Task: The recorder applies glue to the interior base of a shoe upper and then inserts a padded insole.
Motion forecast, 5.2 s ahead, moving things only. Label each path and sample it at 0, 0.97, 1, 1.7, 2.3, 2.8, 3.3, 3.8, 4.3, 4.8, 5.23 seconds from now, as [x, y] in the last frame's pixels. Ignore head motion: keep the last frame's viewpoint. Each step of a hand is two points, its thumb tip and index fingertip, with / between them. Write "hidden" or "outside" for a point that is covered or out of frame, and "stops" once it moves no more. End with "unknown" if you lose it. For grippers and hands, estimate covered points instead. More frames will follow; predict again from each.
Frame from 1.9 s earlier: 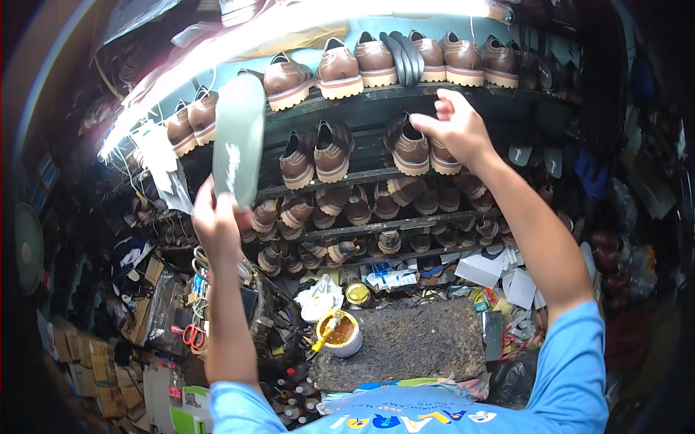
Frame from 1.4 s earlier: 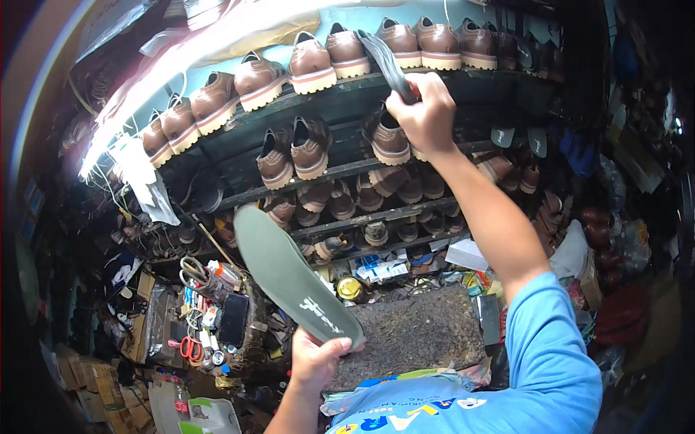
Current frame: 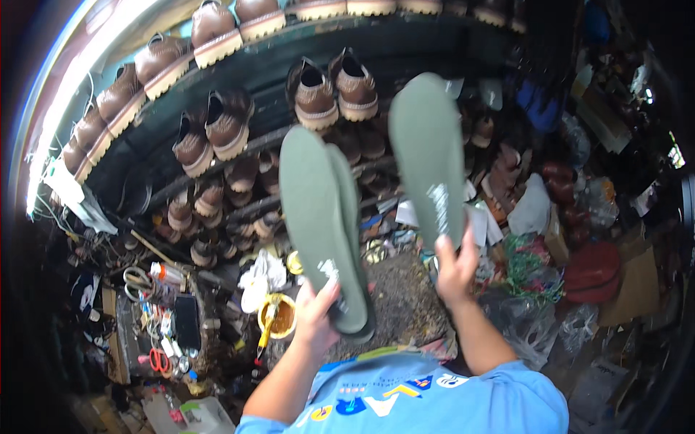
brown leather brogue shoe: [119, 100] [119, 100] [119, 100] [126, 86] [115, 100] [314, 263] [347, 300] [356, 329] [360, 318] [358, 314] [353, 315]
stack of green insoles: [324, 230] [338, 299] [338, 304] [408, 311] stops
left hand: [337, 282]/[342, 255] [385, 329]/[369, 286] [390, 324]/[373, 280] [135, 91]/[117, 67] [119, 116]/[101, 96] [336, 352]/[315, 339] [372, 369]/[369, 360] [350, 324]/[353, 266] [344, 312]/[348, 265] [343, 296]/[329, 276] [267, 352]/[247, 325]
right hand: [442, 238]/[457, 209] [387, 307]/[384, 276] [400, 293]/[394, 265] [428, 295]/[432, 277] [458, 294]/[470, 268] [435, 283]/[440, 261] [385, 359]/[376, 351] [363, 320]/[349, 301] [369, 303]/[364, 299] [354, 294]/[353, 287] [352, 295]/[342, 295]

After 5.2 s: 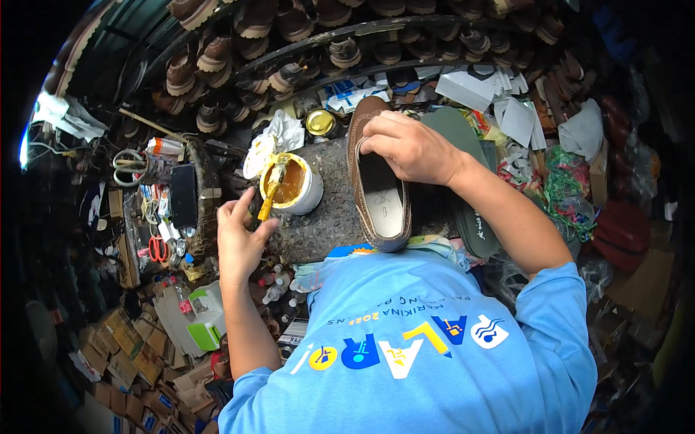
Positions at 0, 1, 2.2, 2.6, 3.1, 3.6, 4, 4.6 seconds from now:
brown leather brogue shoe: [379, 179] [377, 176] [379, 177] [375, 168] [375, 166] [376, 167] [377, 170] [375, 163]
yellow glue brush: [270, 192] [257, 180] [136, 197] [369, 197] [380, 184] [389, 194] [386, 222] [386, 218]
left hand: [270, 221]/[250, 190] [232, 179]/[237, 190] [115, 257]/[103, 225] [372, 212]/[367, 209] [376, 190]/[371, 190] [372, 195]/[372, 191] [386, 227]/[383, 231] [380, 210]/[380, 210]
right hand: [382, 152]/[369, 150] [392, 151]/[372, 150] [403, 156]/[377, 150] [396, 159]/[363, 153] [400, 157]/[365, 157] [400, 158]/[369, 158] [397, 161]/[366, 159] [407, 158]/[378, 159]

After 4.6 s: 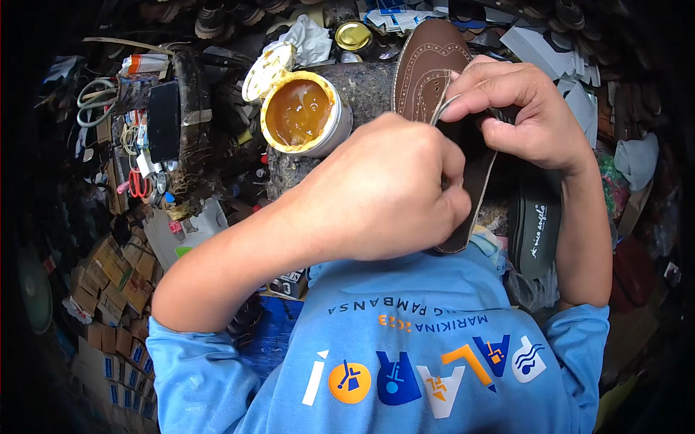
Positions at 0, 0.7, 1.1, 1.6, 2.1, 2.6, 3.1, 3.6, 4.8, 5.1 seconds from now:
brown leather brogue shoe: [445, 119] [444, 127] [476, 134] [458, 161] [447, 142] [442, 131] [447, 127] [447, 128] [454, 129] [454, 125]
yellow glue brush: [446, 210] [447, 203] [441, 188] [433, 171] [426, 156] [430, 182] hidden hidden hidden hidden
left hand: [438, 195]/[436, 190] [413, 200]/[438, 191] [411, 217]/[441, 220] [397, 181]/[441, 170] [410, 209]/[418, 197] [412, 229]/[420, 216] [413, 187]/[408, 181] [399, 193]/[398, 185] [427, 147]/[414, 140] [424, 161]/[422, 142]
right hand: [491, 129]/[452, 116] [491, 133]/[451, 116] [506, 121]/[455, 103] [462, 127]/[425, 110] [465, 120]/[422, 99] [478, 116]/[433, 100] [489, 112]/[448, 97] [482, 112]/[444, 97] [465, 105]/[415, 87] [468, 110]/[419, 93]

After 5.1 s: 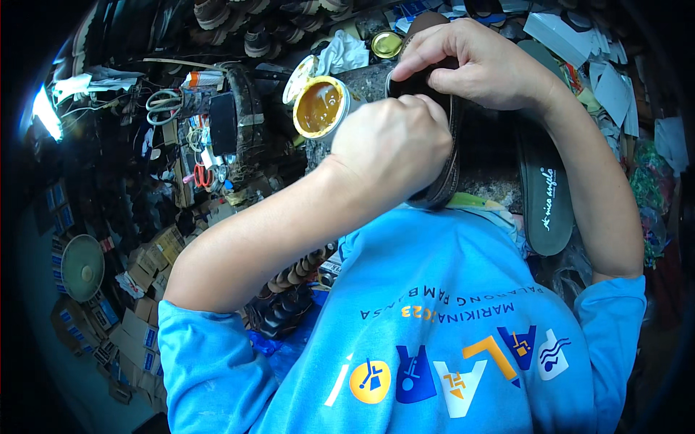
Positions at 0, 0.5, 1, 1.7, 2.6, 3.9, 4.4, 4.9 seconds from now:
brown leather brogue shoe: [432, 98] [423, 106] [421, 112] [435, 95] [424, 113] [425, 110] [439, 115] [443, 112]
yellow glue brush: hidden [413, 132] [422, 149] hidden [409, 120] [407, 167] [271, 112] [299, 108]
left hand: [416, 134]/[411, 119] [412, 183]/[402, 175] [401, 211]/[392, 203] [419, 121]/[413, 126] [406, 151]/[401, 141] [405, 205]/[392, 193] [253, 134]/[262, 127] [253, 132]/[247, 126]
right hand: [440, 82]/[396, 77] [438, 86]/[396, 81] [432, 86]/[396, 79] [439, 83]/[397, 81] [436, 88]/[396, 86] [434, 88]/[394, 84] [452, 95]/[413, 102] [530, 222]/[575, 177]

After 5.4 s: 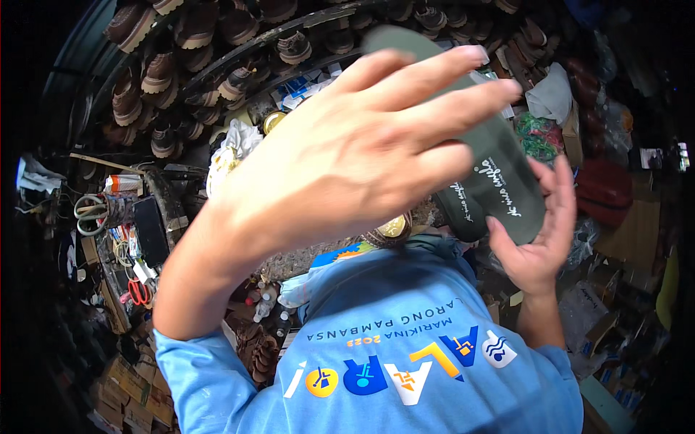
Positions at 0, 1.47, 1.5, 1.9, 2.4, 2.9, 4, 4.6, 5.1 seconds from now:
brown leather brogue shoe: [389, 230] [423, 189] [422, 188] [358, 159] [287, 132] [354, 199] [337, 144] [336, 136] [334, 126]
green padded insole: [478, 141] [280, 127] [279, 127] [315, 127] [334, 108] [328, 123] [345, 203] [352, 175] [364, 171]
left hand: [395, 172]/[438, 146] [358, 216]/[346, 207] [358, 216]/[346, 208] [368, 218]/[364, 218] [382, 192]/[371, 189] [302, 93]/[286, 49] [336, 217]/[351, 187] [324, 171]/[320, 156] [328, 177]/[335, 162]
right hand: [491, 223]/[560, 155] [404, 228]/[420, 183] [404, 229]/[420, 183] [402, 236]/[422, 182] [421, 221]/[405, 212] [395, 231]/[397, 223] [363, 237]/[353, 232] [359, 229]/[358, 224] [349, 227]/[345, 218]

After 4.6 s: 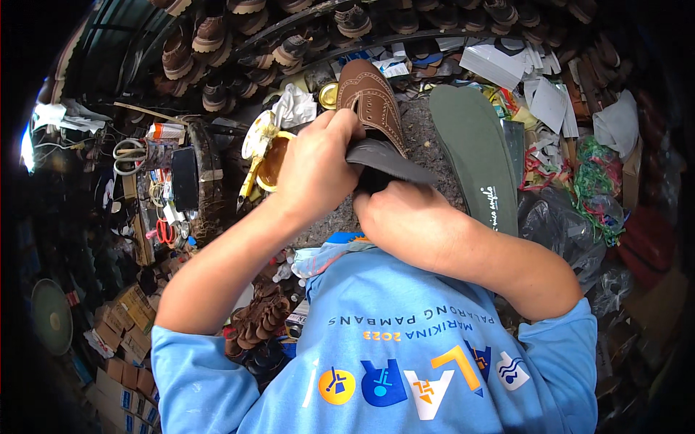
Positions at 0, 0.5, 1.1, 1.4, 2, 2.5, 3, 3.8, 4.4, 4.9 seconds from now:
green padded insole: [386, 161] [398, 160] [384, 159] [382, 156] [368, 144] hidden hidden hidden hidden hidden
left hand: [354, 152]/[351, 135] [351, 159]/[361, 145] [353, 171]/[356, 151] [362, 165]/[369, 156] [403, 194]/[368, 190] [417, 158]/[397, 161] unknown
right hand: [380, 219]/[380, 213] [371, 214]/[369, 204] [377, 218]/[378, 214] [379, 222]/[381, 219] [374, 226]/[367, 219] [373, 206]/[370, 192] [379, 203]/[369, 191] [371, 206]/[365, 201] [378, 216]/[374, 214] [373, 217]/[370, 216]

